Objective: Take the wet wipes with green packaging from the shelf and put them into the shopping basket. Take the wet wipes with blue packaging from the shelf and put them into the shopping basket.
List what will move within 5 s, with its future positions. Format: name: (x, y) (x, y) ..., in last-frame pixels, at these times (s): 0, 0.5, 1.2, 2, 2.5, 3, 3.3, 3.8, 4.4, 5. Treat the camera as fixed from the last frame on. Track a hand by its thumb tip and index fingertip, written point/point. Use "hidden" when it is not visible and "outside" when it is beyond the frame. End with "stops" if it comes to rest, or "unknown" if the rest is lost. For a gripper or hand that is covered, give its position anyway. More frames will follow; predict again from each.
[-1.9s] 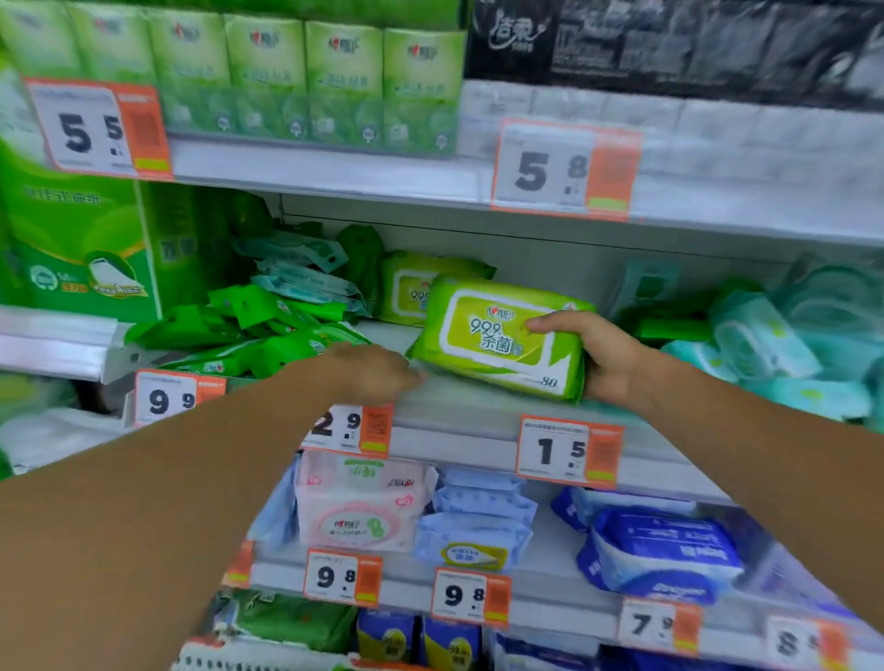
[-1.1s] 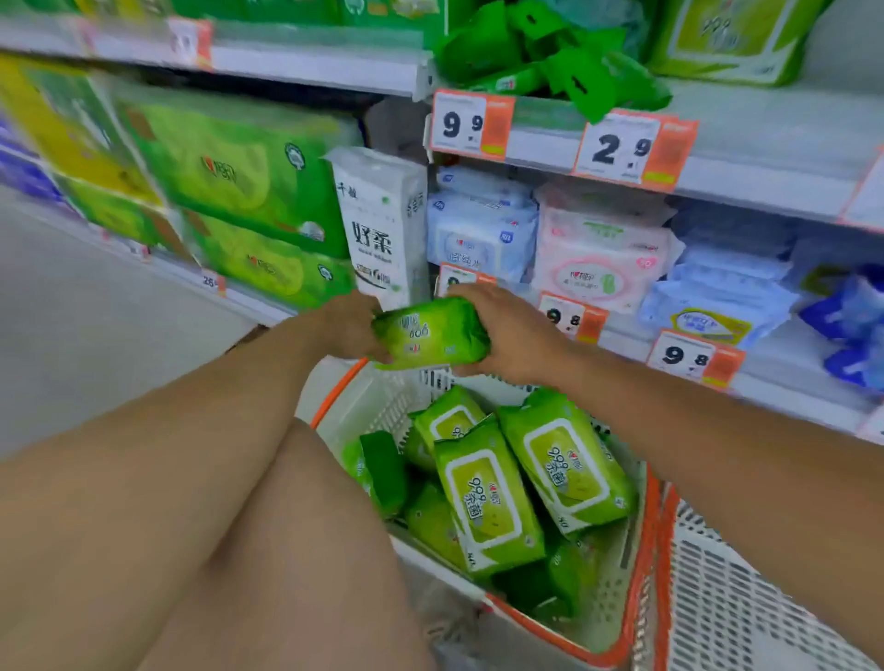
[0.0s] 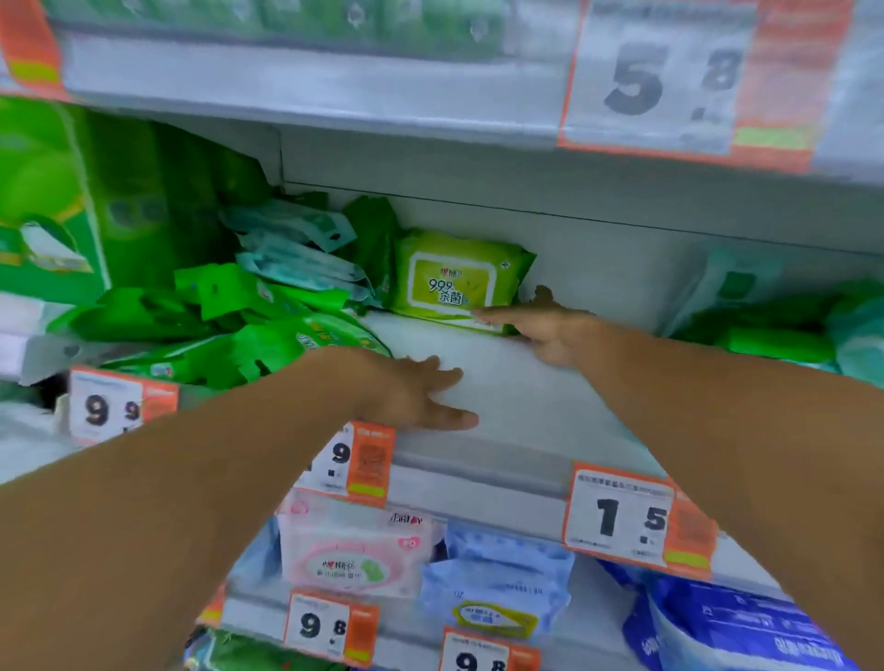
large green wet wipes pack: (459, 281) (481, 291) (442, 540) outside hidden hidden hidden hidden hidden outside
flat teal wet wipes pouch: hidden hidden (729, 418) (729, 418) (729, 418) (760, 434) (678, 394) (605, 394) (501, 414) (501, 414)
small teal lidded wipes pack: outside outside outside outside outside outside (847, 373) (847, 422) (681, 378) (511, 411)
left hand: (475, 419)/(463, 367) (480, 415)/(462, 362) (343, 567)/(370, 475) outside (794, 482)/(724, 376) (870, 482)/(693, 407) (706, 419)/(643, 374) (589, 406)/(550, 359) (671, 384)/(649, 346) (505, 400)/(467, 345)
right hand: (464, 311)/(519, 293) (480, 289)/(504, 286) (547, 581)/(507, 512) outside outside outside (843, 471)/(858, 321) (851, 492)/(829, 392) (695, 348)/(663, 347) (589, 391)/(637, 325)

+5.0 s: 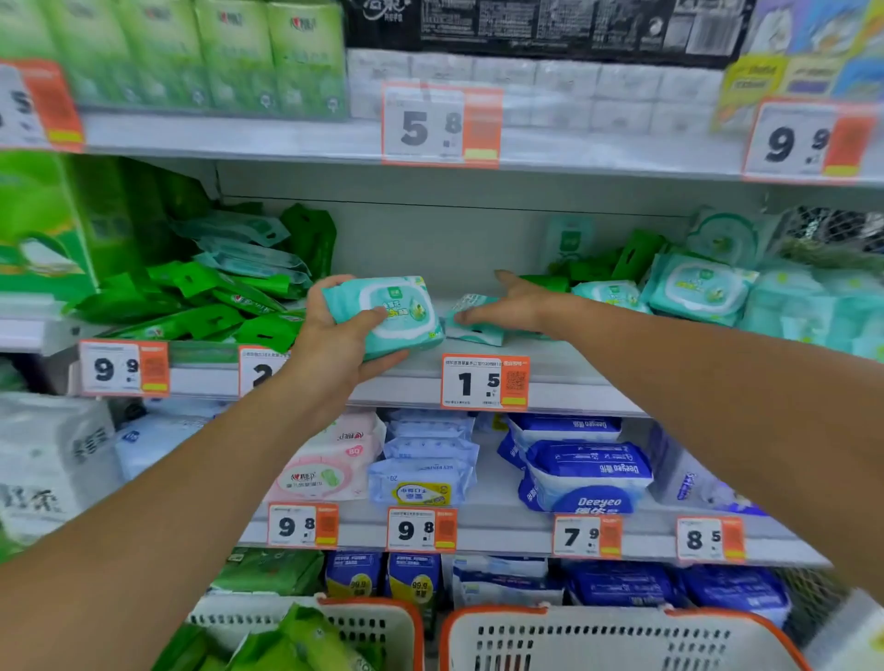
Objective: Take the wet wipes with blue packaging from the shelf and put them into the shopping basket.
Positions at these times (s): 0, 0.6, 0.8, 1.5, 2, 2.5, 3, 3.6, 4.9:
flat teal wet wipes pouch: (399, 336) (399, 336) (399, 336) (399, 336) (399, 336) (399, 336) (399, 336) (399, 336) (455, 486)
flat teal wet wipes pouch: hidden (677, 333) (677, 333) (677, 333) (677, 333) (658, 325) (640, 317) (409, 244) (513, 471)
small teal lidded wipes pack: (387, 314) (362, 354) (372, 361) (493, 415) (563, 616) hidden hidden hidden outside
small teal lidded wipes pack: (477, 320) (487, 328) (494, 317) (559, 469) (626, 663) hidden hidden hidden hidden
left hand: (384, 310)/(359, 281) (361, 352)/(338, 326) (374, 355)/(350, 330) (530, 477)/(471, 376) (583, 665)/(548, 549) (629, 346)/(617, 316) (609, 353)/(567, 348) (418, 235)/(408, 233) (499, 428)/(509, 421)
right hand: (455, 315)/(494, 274) (506, 325)/(509, 315) (521, 302)/(524, 302) (594, 426)/(564, 431) (605, 644)/(600, 643) (680, 356)/(678, 350) (658, 330)/(665, 322) (528, 294)/(527, 281) (528, 492)/(494, 363)

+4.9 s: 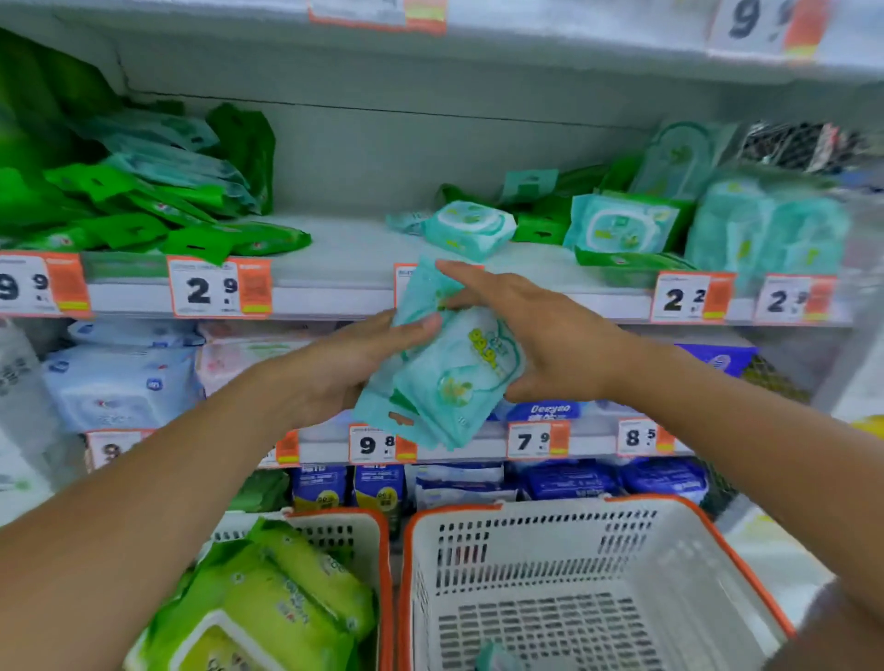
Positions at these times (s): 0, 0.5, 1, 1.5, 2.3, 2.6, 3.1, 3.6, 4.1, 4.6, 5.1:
flat teal wet wipes pouch: (407, 387) (447, 320) (440, 390) hidden hidden hidden hidden hidden hidden hidden hidden
flat teal wet wipes pouch: (463, 367) (503, 359) (581, 405) hidden hidden hidden hidden hidden hidden hidden hidden
small teal lidded wipes pack: (470, 228) (470, 228) (470, 228) (470, 228) (324, 232) (331, 212) (411, 288) (495, 486) hidden hidden hidden
flat teal wet wipes pouch: (406, 221) (406, 221) (406, 221) (406, 221) (419, 222) (410, 175) (541, 315) (570, 526) hidden hidden hidden
small teal lidded wipes pack: (622, 226) (622, 226) (622, 226) (622, 226) (622, 226) (622, 226) (622, 226) (622, 226) (593, 223) (468, 229) (415, 219)
flat teal wet wipes pouch: (529, 185) (529, 185) (529, 185) (529, 185) (529, 185) (529, 185) (529, 185) (529, 185) (529, 185) (510, 187) (491, 188)
left hand: (448, 325)/(461, 323) (481, 407)/(469, 321) (445, 365)/(461, 372) (430, 233)/(418, 216) (336, 235)/(314, 201) (327, 215)/(304, 181) (410, 283)/(403, 235) (480, 239)/(482, 243) (471, 271)/(460, 254) (469, 250)/(453, 224) (418, 226)/(407, 218)
right hand: (478, 387)/(444, 262) (518, 371)/(505, 305) (593, 408)/(541, 355) (507, 256)/(512, 236) (441, 236)/(411, 207) (422, 219)/(389, 173) (582, 331)/(498, 277) (598, 355)/(579, 351) (590, 247)/(597, 192) (505, 220)/(496, 200) (500, 180)/(504, 179)

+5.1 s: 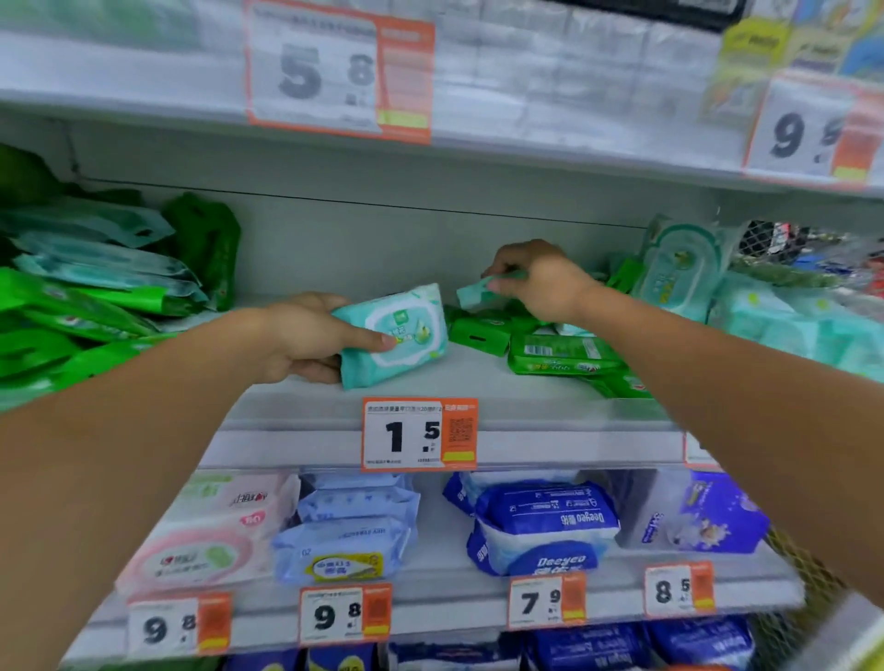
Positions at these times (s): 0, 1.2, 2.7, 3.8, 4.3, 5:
small teal lidded wipes pack: (394, 335) outside hidden hidden hidden hidden
flat teal wet wipes pouch: (483, 293) outside hidden hidden hidden hidden
large teal wet wipes pack: (757, 314) (757, 314) (692, 333) (684, 486) outside outside
large teal wet wipes pack: (838, 332) (838, 332) (838, 332) (838, 332) (838, 332) (760, 337)
left hand: (397, 344)/(384, 329) (506, 614)/(506, 580) (655, 353)/(617, 319) (579, 444)/(580, 454) (747, 382)/(734, 380) (686, 371)/(629, 321)
right hand: (493, 284)/(497, 282) (613, 585)/(613, 596) (718, 338)/(761, 285) (738, 431)/(688, 418) (863, 354)/outside (787, 363)/(813, 345)

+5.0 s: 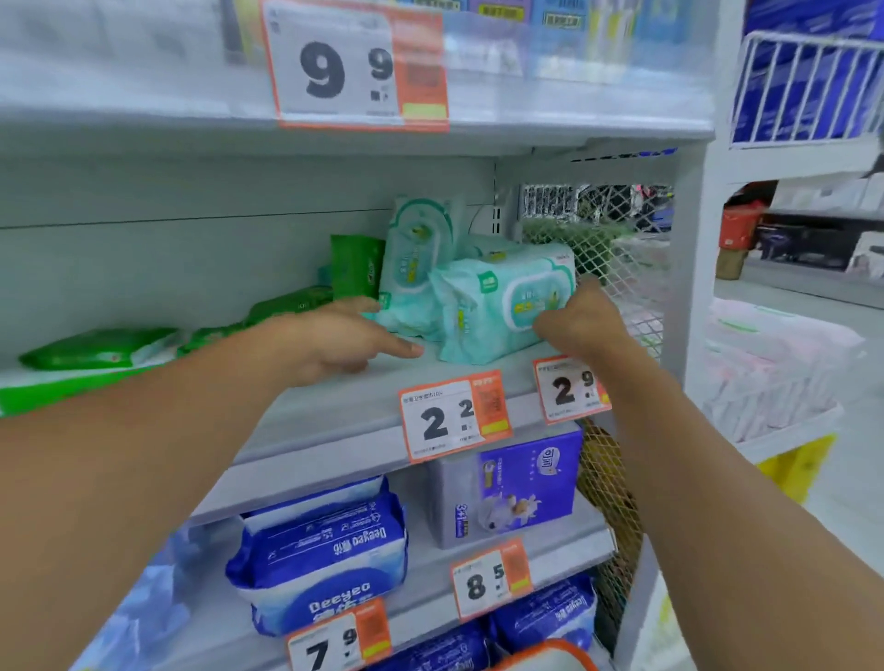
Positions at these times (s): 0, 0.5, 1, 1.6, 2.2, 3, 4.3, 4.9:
large teal wet wipes pack: (504, 302) (451, 318) (230, 616) hidden hidden outside hidden hidden
large teal wet wipes pack: (417, 256) (417, 256) (417, 256) (417, 256) (398, 277) (208, 531) hidden outside
small teal lidded wipes pack: (299, 333) (299, 333) (299, 333) (299, 333) (299, 333) (299, 333) (291, 320) (171, 443)
left hand: (424, 354)/(388, 310) (442, 344)/(391, 288) (176, 633)/(236, 519) (299, 381)/(298, 354) (303, 398)/(326, 378) outside/(65, 450) (244, 405)/(247, 410) (124, 443)/(118, 362)
right hand: (537, 323)/(564, 300) (503, 338)/(501, 309) (354, 609)/(351, 504) (391, 295)/(432, 271) (385, 289)/(403, 297) (343, 451)/(310, 429) (269, 349)/(301, 305) (275, 321)/(201, 405)

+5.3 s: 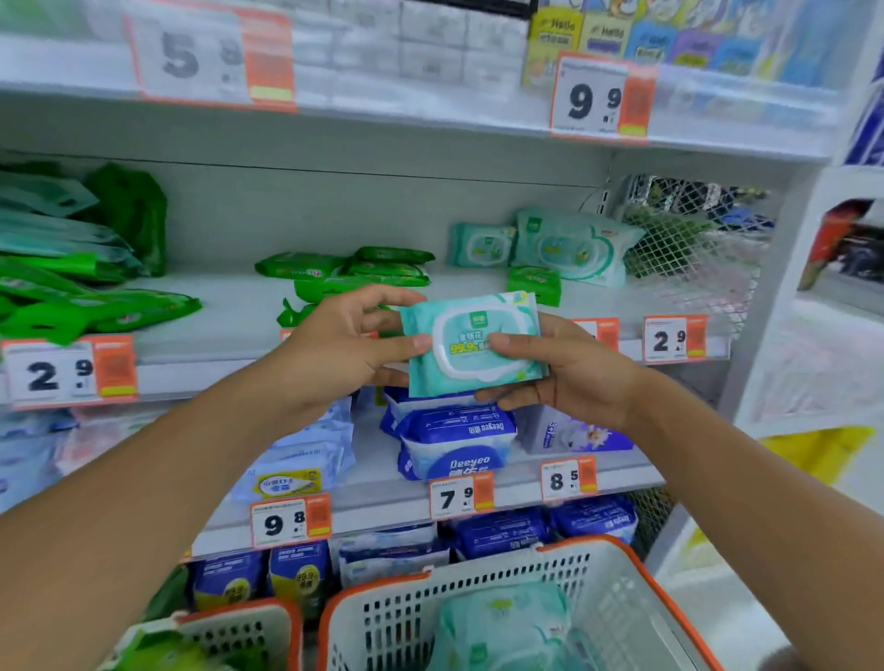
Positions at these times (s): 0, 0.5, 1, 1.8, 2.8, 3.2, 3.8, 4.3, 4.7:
small teal lidded wipes pack: (483, 245) (483, 245) (474, 247) (495, 348) hidden hidden hidden hidden hidden
large teal wet wipes pack: (573, 246) (573, 246) (573, 246) (573, 246) (569, 248) (560, 230) (555, 348) (584, 486) (604, 649)
left hand: (430, 344)/(433, 307) (463, 313)/(450, 308) (441, 321)/(464, 308) (460, 321)/(471, 308) (499, 324)/(494, 301) (506, 317)/(495, 300) (504, 360)/(490, 326) (538, 480)/(521, 469) (385, 322)/(369, 301)
right hand: (492, 345)/(468, 338) (519, 270)/(516, 241) (488, 256)/(491, 230) (525, 326)/(500, 304) (574, 263)/(587, 268) (564, 238)/(569, 234) (630, 365)/(573, 343) (651, 480)/(601, 462) (481, 364)/(485, 329)

